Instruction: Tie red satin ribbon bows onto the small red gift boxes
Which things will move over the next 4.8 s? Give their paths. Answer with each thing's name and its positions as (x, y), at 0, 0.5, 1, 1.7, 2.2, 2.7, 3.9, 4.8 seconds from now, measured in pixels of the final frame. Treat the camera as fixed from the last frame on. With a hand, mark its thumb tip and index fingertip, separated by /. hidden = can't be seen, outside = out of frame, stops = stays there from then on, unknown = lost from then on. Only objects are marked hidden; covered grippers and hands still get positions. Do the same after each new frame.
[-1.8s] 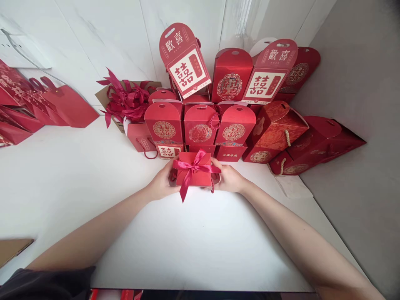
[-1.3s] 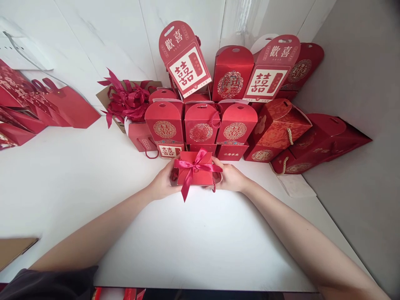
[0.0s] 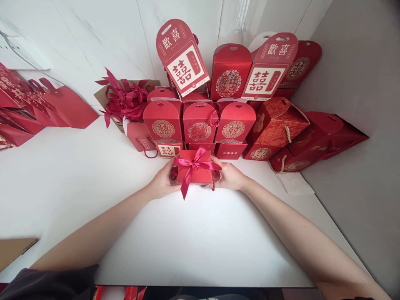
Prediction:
small red gift box with satin bow: (195, 168) (196, 168) (196, 168) (196, 168) (196, 167) (196, 167) (201, 181) (192, 186)
left hand: (188, 187)/(187, 160) (188, 187)/(186, 160) (187, 188)/(187, 160) (188, 187)/(186, 161) (188, 187)/(186, 163) (187, 187)/(186, 163) (187, 199)/(192, 173) (182, 207)/(195, 174)
right hand: (206, 189)/(203, 160) (207, 188)/(204, 159) (206, 188)/(203, 160) (206, 189)/(204, 162) (206, 189)/(204, 159) (206, 190)/(204, 159) (219, 188)/(210, 179) (218, 177)/(214, 177)

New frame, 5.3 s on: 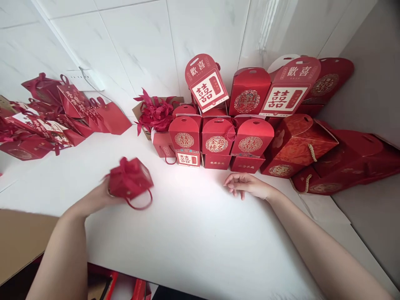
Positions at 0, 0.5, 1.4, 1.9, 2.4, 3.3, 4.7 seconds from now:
small red gift box with satin bow: (130, 179) (88, 135) stops
red arch-top gift box with gold emblem: (185, 137) (185, 137) (171, 129) (210, 190) (216, 203) (217, 181) (218, 188)
left hand: (132, 194)/(132, 175) (126, 154)/(115, 150) (157, 125)/(153, 116) (198, 176)/(208, 184) (218, 176)/(214, 174) (203, 161)/(196, 173) (207, 176)/(205, 177)
right hand: (230, 187)/(226, 186) (228, 186)/(226, 186) (227, 183)/(225, 183) (227, 173)/(228, 182) (215, 205)/(222, 177) (239, 173)/(233, 167) (234, 174)/(228, 164)

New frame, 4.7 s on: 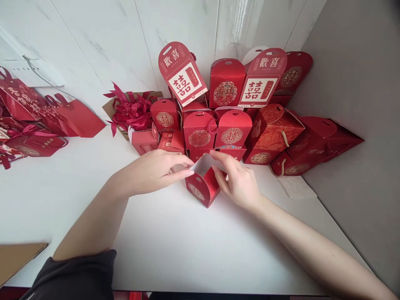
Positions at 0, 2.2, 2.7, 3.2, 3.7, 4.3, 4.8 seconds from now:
red arch-top gift box with gold emblem: (204, 183) (202, 177) (202, 177) (203, 174) stops
red satin ribbon: hidden hidden hidden (113, 134) (195, 184) (195, 173) (202, 189)
left hand: (191, 173)/(190, 174) (143, 126)/(143, 126) (113, 107)/(99, 93) (138, 126)/(143, 116) (189, 169)/(194, 170) (175, 161)/(186, 164) (186, 194)/(205, 187)
right hand: (218, 167)/(212, 158) (210, 175)/(197, 172) (210, 175)/(198, 171) (210, 172)/(200, 169) (202, 203)/(195, 170) (216, 178)/(221, 190) (214, 183)/(218, 193)

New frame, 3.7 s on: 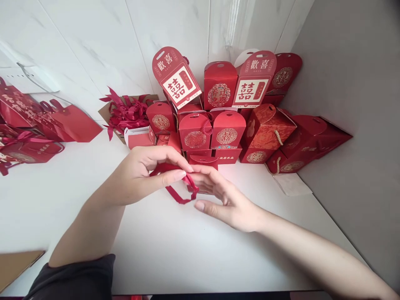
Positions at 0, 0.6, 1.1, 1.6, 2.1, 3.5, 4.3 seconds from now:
red satin ribbon: (189, 185) (190, 175) (198, 191) (215, 196) (219, 235) (214, 241) (214, 240)
left hand: (184, 171)/(188, 171) (169, 164)/(180, 166) (182, 196)/(200, 188) (189, 210)/(204, 194) (213, 223)/(210, 222) (216, 238)/(207, 231) (214, 238)/(205, 228)
right hand: (197, 204)/(190, 172) (209, 179)/(215, 190) (208, 184)/(213, 193) (212, 179)/(211, 180) (213, 220)/(211, 222) (213, 226)/(221, 238) (215, 223)/(219, 235)

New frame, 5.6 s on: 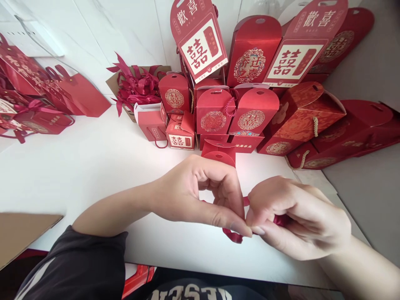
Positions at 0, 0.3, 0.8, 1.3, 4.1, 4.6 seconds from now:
red satin ribbon: (239, 233) (240, 234) (243, 237) (245, 233) (259, 231) (258, 237)
left hand: (245, 240)/(238, 223) (250, 250)/(241, 223) (253, 248)/(240, 227) (252, 224)/(250, 224) unknown
right hand: (257, 224)/(255, 229) (256, 224)/(256, 226) (255, 224)/(255, 230) (260, 204)/(254, 207) (264, 226)/(260, 226) (261, 230)/(253, 229)

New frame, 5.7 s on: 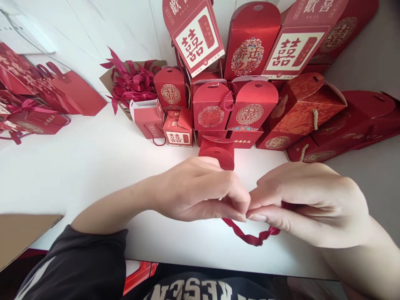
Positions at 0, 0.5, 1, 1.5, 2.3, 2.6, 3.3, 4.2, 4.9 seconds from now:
red satin ribbon: (255, 238) (254, 237) (254, 239) (249, 239) (247, 173) (250, 189) (242, 191) (229, 164) (224, 144)
left hand: (245, 217)/(239, 218) (244, 213)/(238, 216) (245, 216)/(238, 217) (240, 220)/(239, 210) (241, 176)/(242, 180) (235, 212)/(238, 214) (244, 184)/(238, 167) (234, 161)/(242, 177) (216, 144)/(221, 157)
right hand: (256, 220)/(248, 223) (253, 211)/(248, 215) (254, 218)/(252, 219) (253, 207)/(251, 211) (249, 152)/(245, 155) (247, 148)/(248, 151) (240, 148)/(240, 158) (248, 145)/(239, 148) (235, 150)/(230, 155)

